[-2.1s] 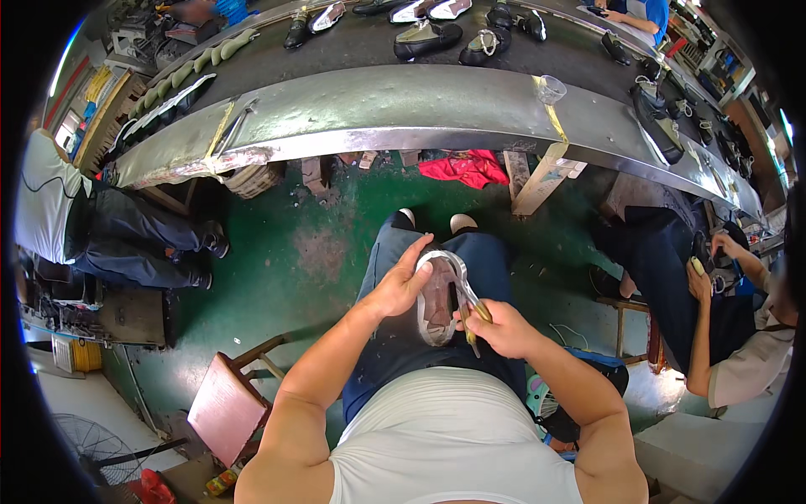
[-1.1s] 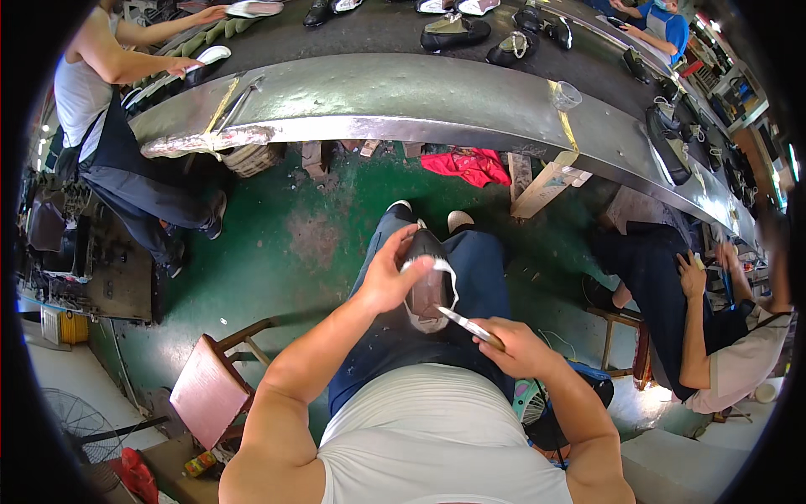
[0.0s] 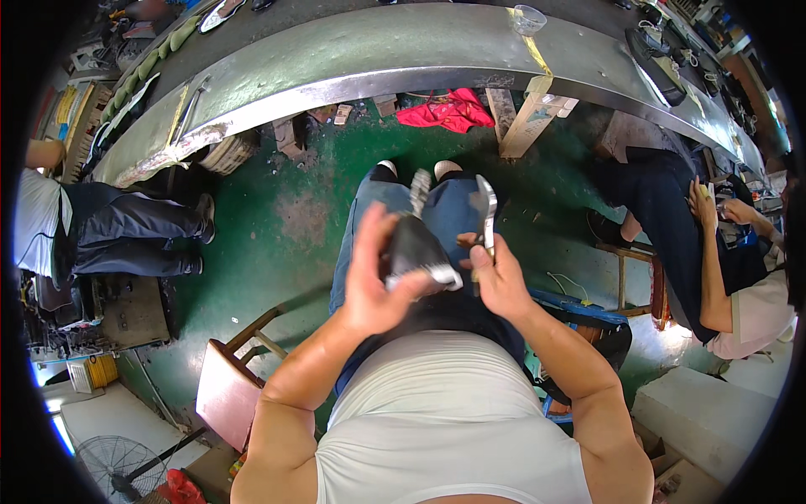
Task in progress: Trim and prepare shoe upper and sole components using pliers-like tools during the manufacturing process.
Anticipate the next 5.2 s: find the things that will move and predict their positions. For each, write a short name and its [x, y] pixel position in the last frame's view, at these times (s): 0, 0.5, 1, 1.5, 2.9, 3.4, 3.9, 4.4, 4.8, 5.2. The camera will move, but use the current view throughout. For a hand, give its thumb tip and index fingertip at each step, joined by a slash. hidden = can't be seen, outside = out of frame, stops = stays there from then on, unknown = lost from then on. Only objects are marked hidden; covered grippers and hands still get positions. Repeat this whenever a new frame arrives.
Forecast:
metal lasting pliers with yellow handles: [487, 220] [511, 252] [480, 263] [474, 268] [474, 253] [508, 260] [516, 253] [483, 272] [469, 266] [460, 273]
black loafer on a green last with braided loop: [418, 256] [447, 260] [452, 263] [450, 263] [457, 257] [454, 260] [443, 253] [451, 257] [463, 260] [449, 250]
left hand: [422, 276]/[378, 209] [433, 276]/[413, 270] [428, 262]/[420, 273] [434, 258]/[432, 238] [453, 270]/[423, 231] [462, 236]/[445, 228] [452, 252]/[430, 233] [439, 281]/[440, 243] [442, 277]/[439, 250] [413, 240]/[429, 244]
right hand: [478, 247]/[470, 239] [507, 270]/[505, 262] [487, 293]/[486, 285] [493, 288]/[499, 279] [481, 269]/[494, 270] [510, 267]/[499, 278] [517, 259]/[506, 270] [495, 297]/[495, 279] [508, 282]/[504, 259] [475, 294]/[478, 283]

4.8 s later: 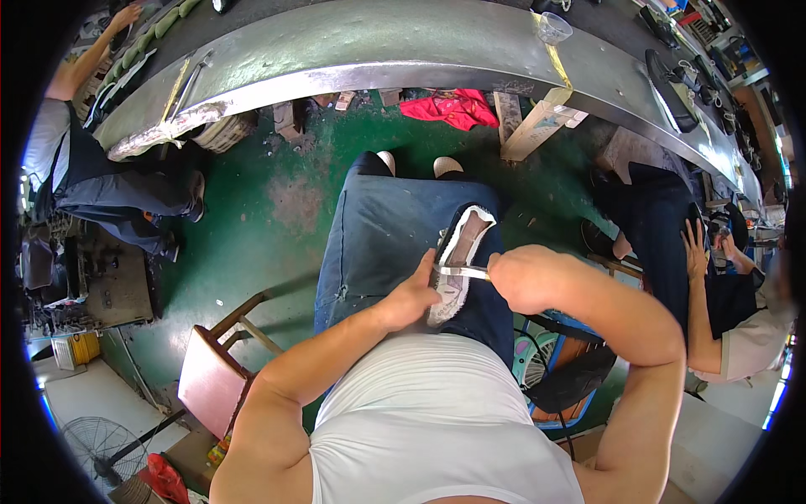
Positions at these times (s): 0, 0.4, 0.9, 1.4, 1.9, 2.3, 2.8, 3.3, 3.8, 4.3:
metal lasting pliers with yellow handles: [467, 272] [456, 277] [478, 258] [474, 239] [491, 236] [534, 208] [631, 76] [627, 87] [630, 98] [630, 105]
black loafer on a green last with braided loop: [460, 265] [444, 251] [454, 243] [450, 249] [443, 255] [438, 241] outside outside stops
left hand: [438, 280]/[436, 252] [410, 239]/[425, 243] [435, 253]/[435, 227] [433, 266]/[424, 240] [435, 266]/[429, 240] [435, 248]/[429, 226] outside outside outside outside
right hand: [505, 292]/[502, 268] [470, 300]/[474, 289] [488, 284]/[495, 275] [480, 255]/[491, 256] [487, 262]/[491, 257] [536, 231]/[530, 231] [629, 92]/[641, 88] [628, 97]/[641, 97] [632, 109]/[643, 106] [630, 115]/[643, 113]

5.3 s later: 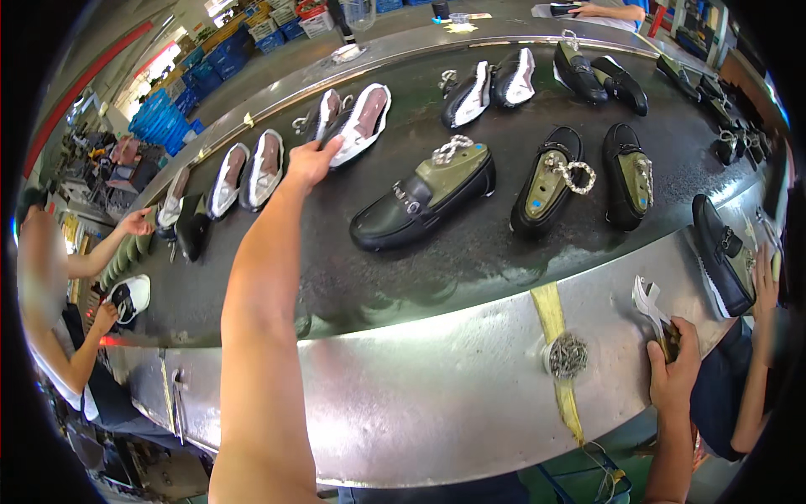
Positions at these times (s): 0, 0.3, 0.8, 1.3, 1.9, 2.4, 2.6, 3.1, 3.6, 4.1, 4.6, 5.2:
metal lasting pliers with yellow handles: [657, 321] [650, 306] [619, 401] outside outside outside outside outside outside outside outside outside
black loafer with white-edged brown insole: [324, 120] [293, 207] [215, 390] [226, 404] stops
black loafer with white-edged brown insole: [358, 125] [324, 233] [262, 435] [305, 482] outside outside outside outside outside outside outside outside
left hand: [340, 140]/[323, 152] [298, 251]/[283, 258] [273, 442]/[233, 403] [317, 445]/[302, 393] outside outside/[420, 502] outside outside outside/[446, 500] outside outside outside
right hand: [655, 347]/[675, 322] [652, 334]/[669, 312] [605, 423]/[621, 400] outside outside outside outside outside outside outside outside outside

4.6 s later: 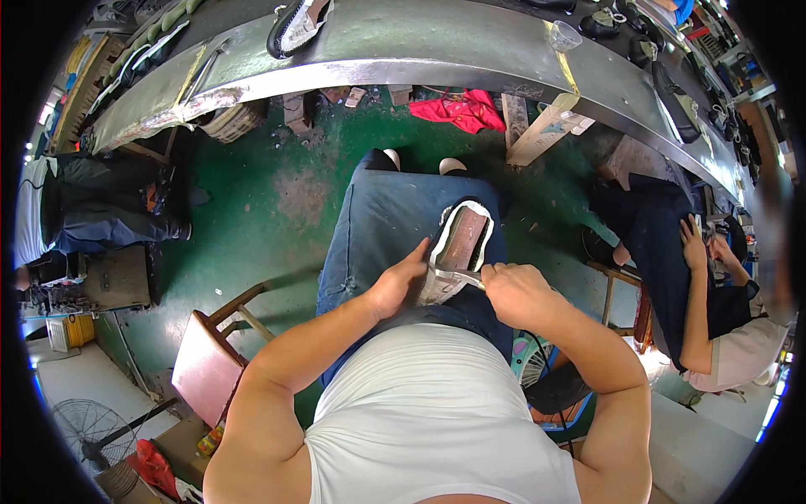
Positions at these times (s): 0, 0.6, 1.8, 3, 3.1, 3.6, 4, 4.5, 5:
metal lasting pliers with yellow handles: [463, 277] [486, 271] [493, 272] [471, 279] [474, 284] [471, 266] [486, 275] [470, 247] [501, 267]
black loafer with white-edged brown insole: [455, 252] [462, 247] [455, 248] [449, 254] [455, 252] [449, 247] [453, 248] [457, 245] [433, 235]
left hand: [427, 266]/[433, 241] [439, 255]/[440, 232] [426, 290]/[431, 227] [431, 258]/[429, 238] [441, 262]/[435, 230] [435, 253]/[430, 223] [439, 256]/[450, 226] [446, 261]/[427, 222] [408, 249]/[411, 216]
right hand: [491, 293]/[491, 275] [498, 292]/[504, 279] [487, 294]/[490, 297] [485, 303]/[492, 294] [484, 301]/[485, 286] [466, 288]/[463, 287] [486, 290]/[479, 297] [476, 269]/[488, 270] [504, 278]/[491, 287]

